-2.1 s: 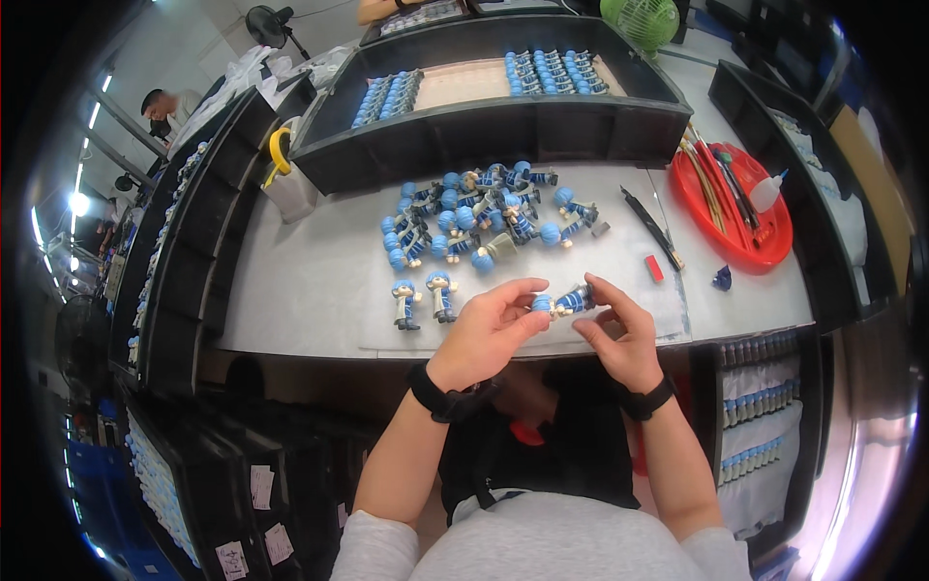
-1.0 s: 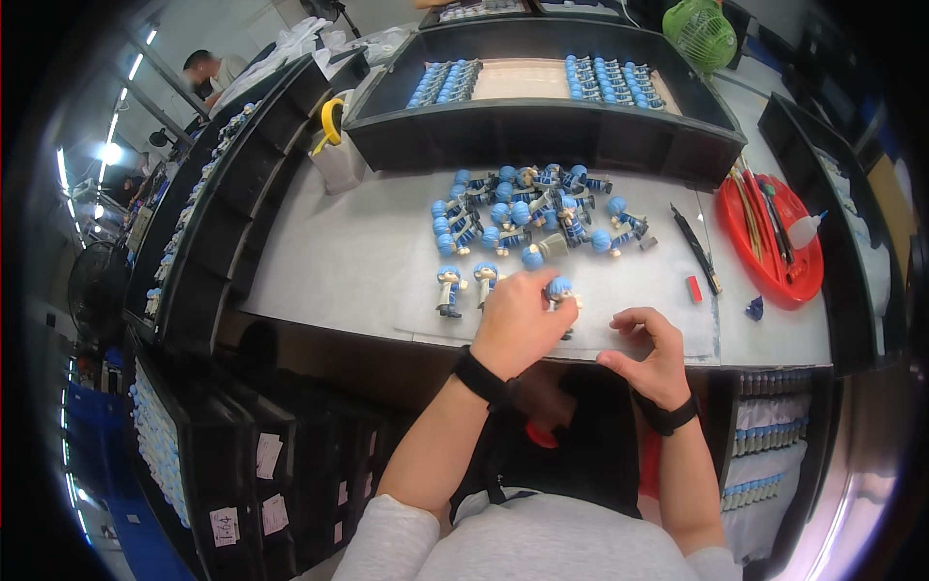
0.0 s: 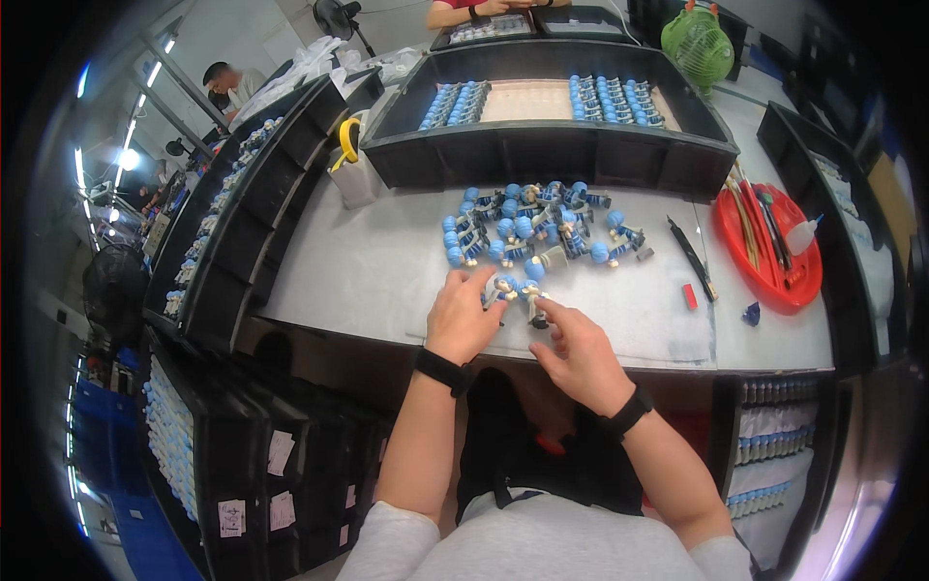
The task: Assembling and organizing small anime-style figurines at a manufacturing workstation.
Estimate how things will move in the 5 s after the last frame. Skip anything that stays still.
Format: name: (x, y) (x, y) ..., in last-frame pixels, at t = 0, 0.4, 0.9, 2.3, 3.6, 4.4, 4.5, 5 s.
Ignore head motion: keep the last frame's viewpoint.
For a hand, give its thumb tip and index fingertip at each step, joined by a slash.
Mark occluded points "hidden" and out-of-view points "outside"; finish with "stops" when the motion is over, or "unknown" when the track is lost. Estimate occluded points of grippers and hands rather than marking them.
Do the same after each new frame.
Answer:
blue-haired figurine: (534, 304) (526, 307) (531, 327) hidden hidden hidden hidden hidden
left hand: (502, 305)/(489, 271) (540, 323)/(509, 277) (537, 358)/(519, 314) (339, 145)/(322, 133) (306, 156)/(299, 153) (329, 136)/(336, 122) (336, 135)/(341, 123) (303, 104)/(304, 108)
right hand: (538, 350)/(542, 307) (577, 351)/(574, 315) (609, 356)/(606, 345) (624, 393)/(640, 386) (633, 400)/(649, 397) (646, 406)/(663, 405) (645, 405)/(661, 403) (635, 387)/(653, 384)

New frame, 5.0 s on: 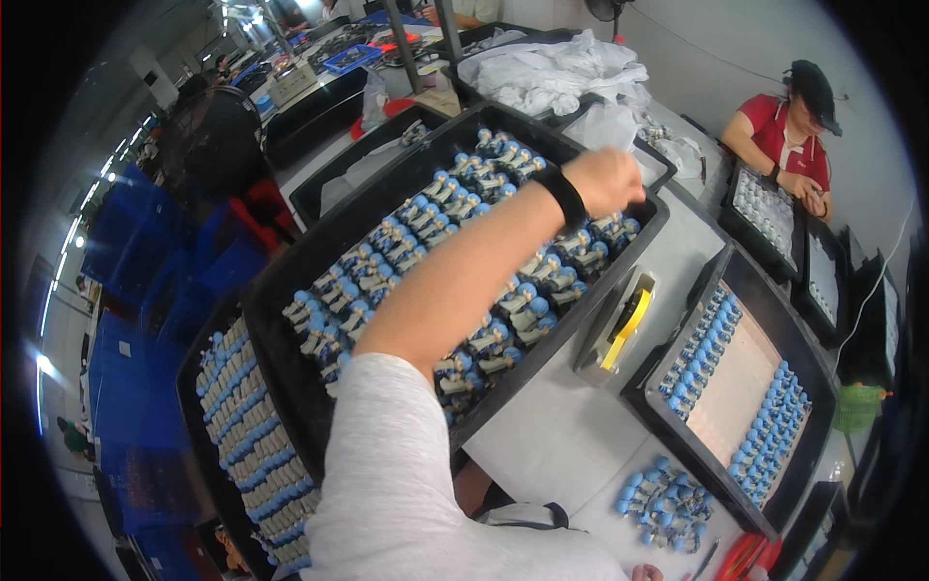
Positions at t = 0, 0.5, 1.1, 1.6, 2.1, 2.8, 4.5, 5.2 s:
black tray full of figurines: (457, 276) (457, 276) (457, 276) (457, 276) (496, 295) (490, 303) outside outside
left hand: (646, 198)/(638, 193) (219, 348)/(217, 314) (267, 520)/(261, 510) (310, 463)/(316, 429) (361, 403)/(364, 402) (365, 425)/(362, 418) outside outside
right hand: (642, 567)/(650, 567) (694, 539)/(700, 529) (605, 526)/(606, 513) (624, 381)/(619, 354) (660, 168)/(656, 158) (637, 156)/(640, 160) (190, 539)/(202, 538) (231, 525)/(243, 518)

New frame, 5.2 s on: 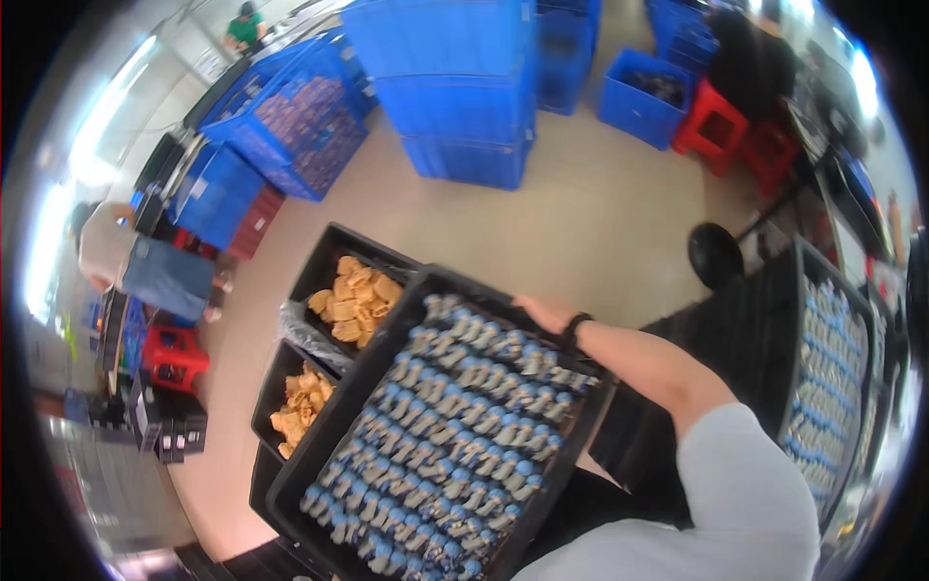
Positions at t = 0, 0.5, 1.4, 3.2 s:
black tray full of figurines: (443, 443) (490, 283) (571, 59) (393, 154)
left hand: outside/(346, 567) (382, 363)/(380, 331) (478, 98)/(468, 93) (337, 221)/(339, 214)
right hand: (512, 292)/(522, 297) (639, 215)/(637, 220) (684, 74)/(682, 89) (505, 134)/(531, 137)

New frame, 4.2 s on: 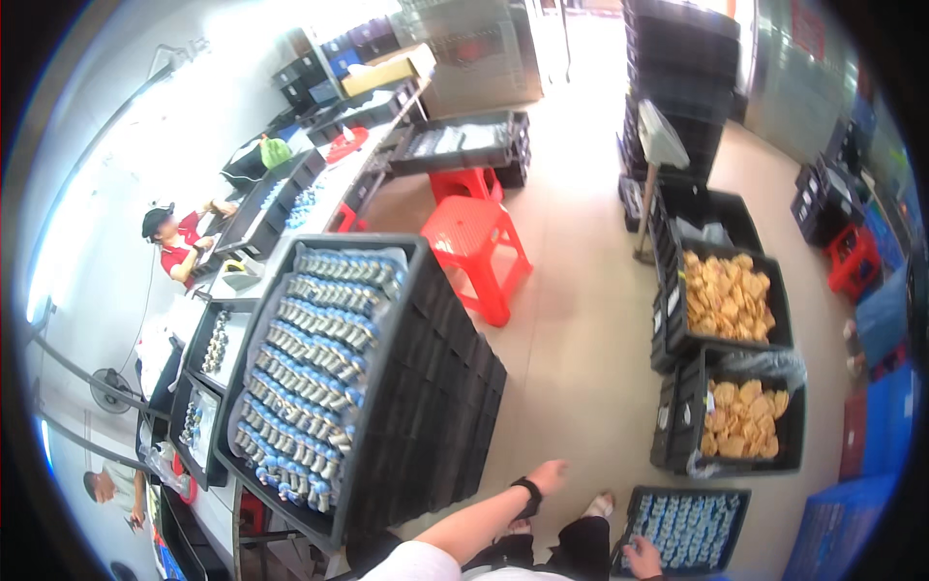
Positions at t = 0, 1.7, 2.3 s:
left hand: (563, 476)/(567, 465) (472, 16)/(471, 18) (457, 22)/(457, 23)
right hand: (625, 544)/(632, 538) (493, 9)/(494, 10) (472, 21)/(472, 22)

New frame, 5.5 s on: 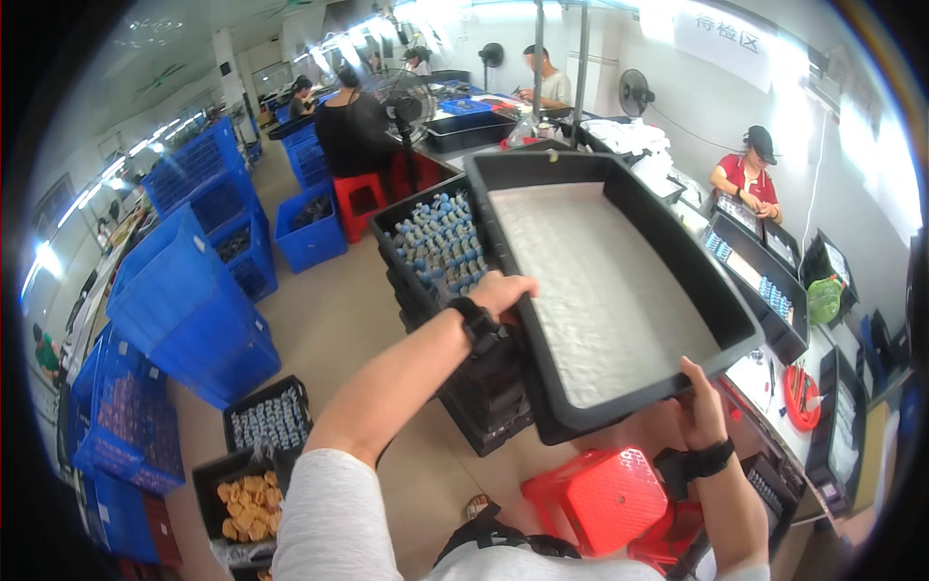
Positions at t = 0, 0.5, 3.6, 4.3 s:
empty black tray with white liner: (610, 283) (642, 203) stops
red plastic stool: (598, 501) (598, 501) (598, 501) (798, 325)
left hand: (538, 288)/(533, 290) (535, 103)/(519, 105) (796, 230)/(795, 232) (788, 300)/(788, 302)
right hand: (686, 362)/(677, 375) (598, 158)/(588, 168) (801, 249)/(800, 250) (796, 324)/(795, 326)

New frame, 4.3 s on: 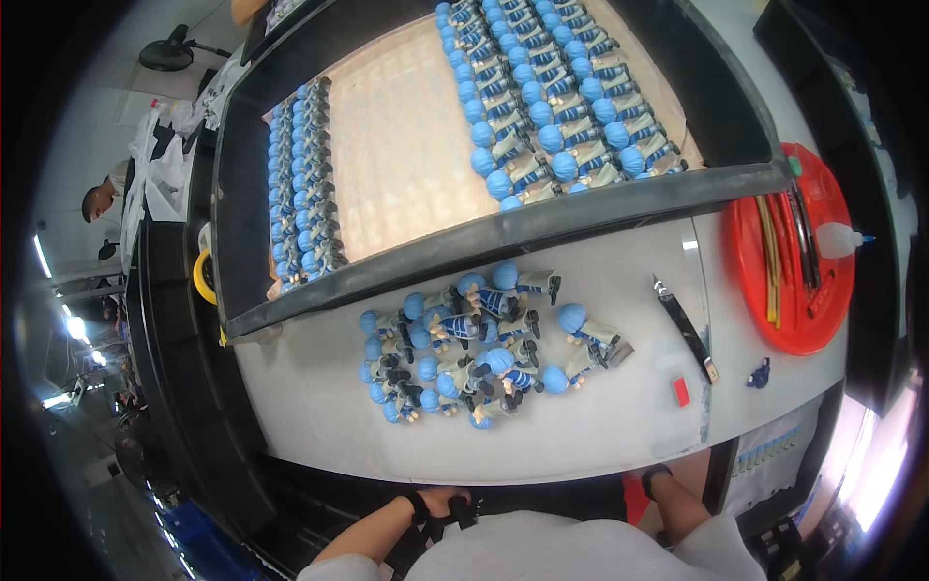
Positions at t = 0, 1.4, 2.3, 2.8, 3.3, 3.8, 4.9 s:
blue-haired figurine: (493, 411) outside outside outside stops
left hand: (454, 512)/(464, 506) outside outside outside stops
right hand: (629, 444)/(628, 442) outside outside stops

